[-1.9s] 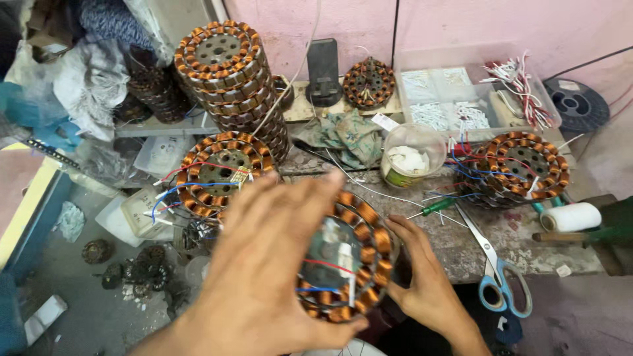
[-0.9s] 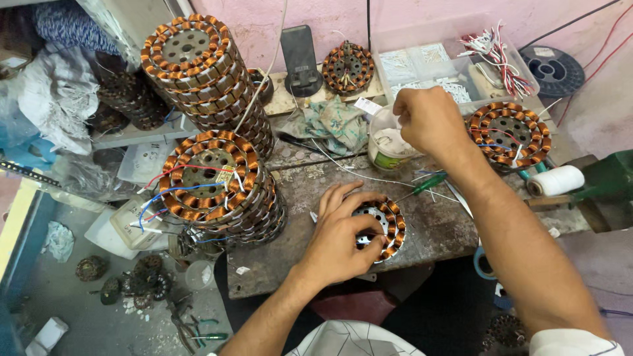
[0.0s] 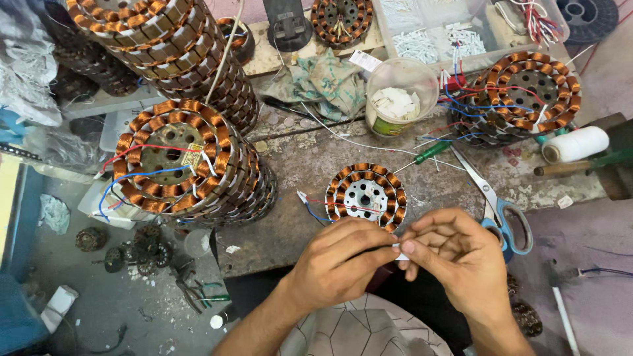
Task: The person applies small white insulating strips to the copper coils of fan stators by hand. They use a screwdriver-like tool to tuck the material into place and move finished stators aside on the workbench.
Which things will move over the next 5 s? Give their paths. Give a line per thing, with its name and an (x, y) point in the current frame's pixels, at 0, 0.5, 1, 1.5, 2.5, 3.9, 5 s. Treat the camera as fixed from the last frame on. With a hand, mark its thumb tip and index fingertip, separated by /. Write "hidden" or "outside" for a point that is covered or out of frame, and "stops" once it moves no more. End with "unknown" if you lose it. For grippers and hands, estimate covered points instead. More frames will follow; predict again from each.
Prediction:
small white insulating strip: (401, 253) (391, 252) (389, 246) hidden hidden hidden hidden
small white insulating strip: hidden hidden hidden hidden hidden (413, 186) (386, 274)
left hand: (384, 260)/(392, 250) (382, 261)/(380, 253) (381, 248)/(363, 241) (383, 246)/(379, 228) (372, 227)/(381, 179) (376, 246)/(379, 223) (376, 273)/(372, 264)
right hand: (410, 247)/(417, 225) (400, 259)/(397, 241) (397, 252)/(398, 243) (403, 236)/(410, 224) (391, 241)/(383, 225) (424, 190)/(422, 176) (394, 272)/(397, 264)

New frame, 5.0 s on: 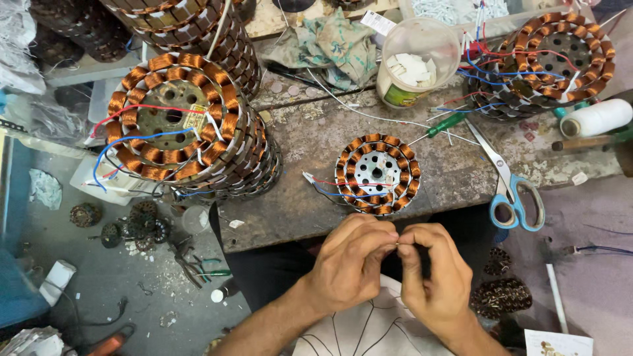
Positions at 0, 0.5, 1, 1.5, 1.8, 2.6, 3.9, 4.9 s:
copper-wound fan stator: (377, 174) (373, 176) (369, 174) (372, 168) (449, 127) (568, 38) (580, 42) (580, 42)
copper-wound fan stator: (171, 117) (171, 117) (171, 117) (171, 117) (171, 117) (167, 121) (383, 193) (382, 178)
small white insulating strip: (398, 244) (400, 211) hidden hidden hidden hidden hidden hidden
left hand: (388, 243)/(387, 233) (387, 237)/(383, 187) (380, 225)/(376, 181) (354, 255)/(323, 233) (274, 246)/(234, 217) (232, 176)/(116, 47) (402, 237)/(401, 151) (392, 268)/(407, 254)
right hand: (403, 242)/(407, 235) (405, 217)/(418, 209) (393, 221)/(393, 208) (359, 216)/(379, 119) (412, 175)/(492, 66) (521, 96)/outside (418, 62)/(409, 61) (414, 267)/(409, 242)

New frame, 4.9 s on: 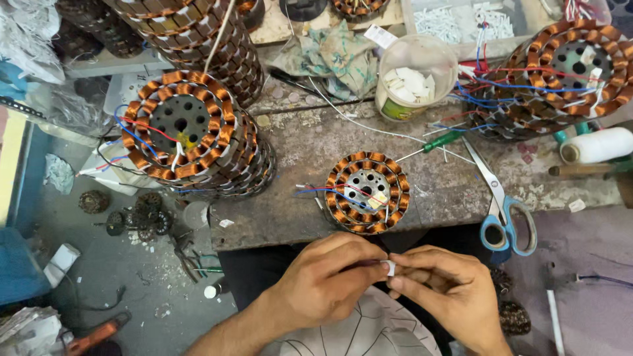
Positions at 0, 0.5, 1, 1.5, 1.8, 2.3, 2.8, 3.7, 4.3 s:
copper-wound fan stator: (367, 192) (367, 192) (371, 189) (371, 189) (371, 188) (369, 190) (372, 205) (362, 197) (362, 197)
small white insulating strip: (389, 267) (394, 258) (402, 220) (390, 210) hidden hidden hidden hidden hidden
left hand: (372, 281)/(385, 269) (386, 264)/(385, 248) (392, 232)/(398, 205) (378, 210)/(379, 203) (379, 211)/(380, 204) (380, 214)/(380, 204) (396, 250)/(389, 179) (361, 244)/(352, 213) (365, 268)/(368, 258)
right hand: (398, 282)/(396, 257) (400, 259)/(407, 253) (406, 224)/(419, 214) (397, 216)/(405, 209) (392, 221)/(396, 208) (400, 224)/(391, 206) (415, 96)/(397, 76) (417, 88)/(417, 74) (400, 268)/(396, 250)

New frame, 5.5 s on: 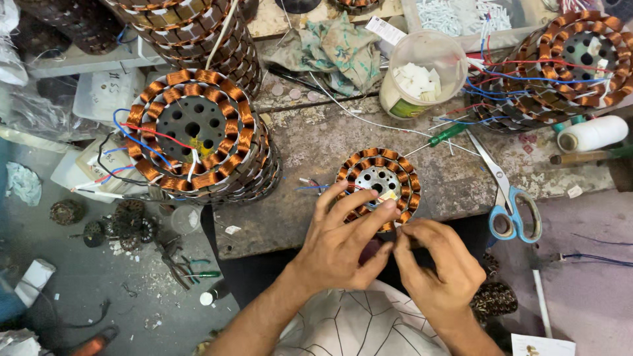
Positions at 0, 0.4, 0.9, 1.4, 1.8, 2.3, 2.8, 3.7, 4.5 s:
copper-wound fan stator: (378, 188) (374, 187) (372, 187) (497, 111) (586, 37) (592, 43) stops
copper-wound fan stator: (190, 129) (190, 129) (190, 129) (190, 129) (185, 122) (213, 165) (384, 192) (370, 181) (370, 181)
small white insulating strip: hidden hidden hidden hidden hidden hidden hidden (422, 123) (382, 250)
left hand: (386, 244)/(390, 205) (379, 240)/(384, 204) (358, 252)/(347, 230) unknown
right hand: (401, 232)/(411, 224) (396, 235)/(397, 222) (367, 243)/(397, 158) (455, 172)/(568, 26) (545, 81)/outside (537, 168)/outside (432, 77)/(415, 64) (439, 126)/(437, 111) (391, 257)/(389, 244)

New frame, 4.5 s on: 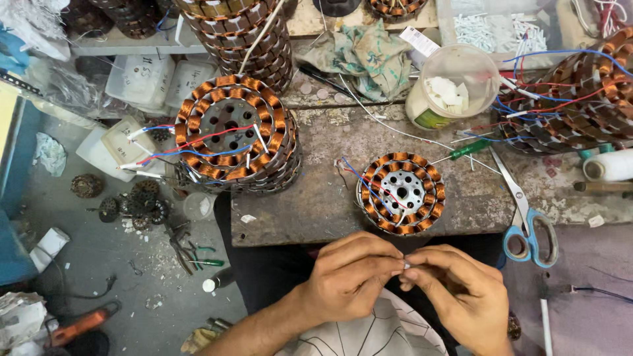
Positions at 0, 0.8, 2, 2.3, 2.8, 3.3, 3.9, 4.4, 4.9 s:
small white insulating strip: (407, 264) (426, 232) hidden hidden hidden hidden hidden hidden hidden
small white insulating strip: hidden hidden hidden hidden hidden hidden (474, 144) (440, 143) (440, 228)
left hand: (395, 268)/(398, 261) (398, 247)/(426, 174) (413, 211)/(412, 206) (423, 208)/(421, 181) (372, 241)/(367, 219) (403, 223)/(407, 206) (438, 200)/(456, 180) (427, 200)/(441, 181) (432, 236)/(446, 226)
right hand: (413, 272)/(412, 258) (430, 240)/(442, 230) (435, 232)/(427, 215) (465, 194)/(454, 178) (455, 86)/(444, 83) (478, 71)/(469, 63) (484, 147)/(484, 129) (457, 145)/(460, 135) (444, 243)/(442, 217)

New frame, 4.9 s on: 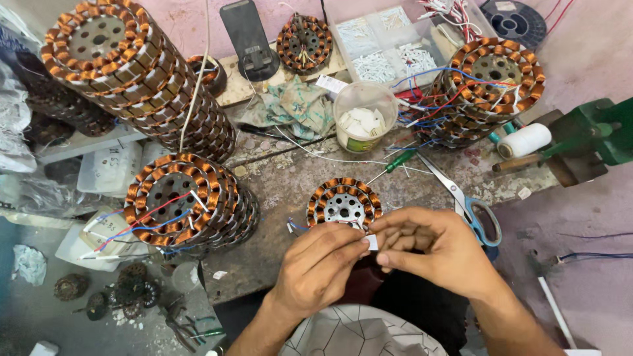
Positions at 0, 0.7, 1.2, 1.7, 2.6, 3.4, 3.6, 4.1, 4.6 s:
copper-wound fan stator: (344, 212) (344, 212) (341, 217) (339, 216) (339, 216) (346, 218) (343, 223) (418, 146) (520, 55)
small white insulating strip: (371, 242) (366, 277) (376, 245) hidden hidden hidden hidden hidden hidden
left hand: (360, 252)/(364, 241) (357, 279)/(353, 268) (366, 265)/(353, 234) (360, 259)/(347, 223) (360, 259)/(347, 219) (359, 268)/(338, 222) (360, 340)/(367, 308) outside (187, 335)/(121, 274)
right hand: (384, 254)/(377, 232) (377, 276)/(378, 271) (381, 249)/(393, 237) (370, 252)/(368, 240) (369, 251)/(369, 239) (364, 271)/(363, 196) (368, 297)/(310, 195) (398, 211)/(400, 94) (496, 119)/outside

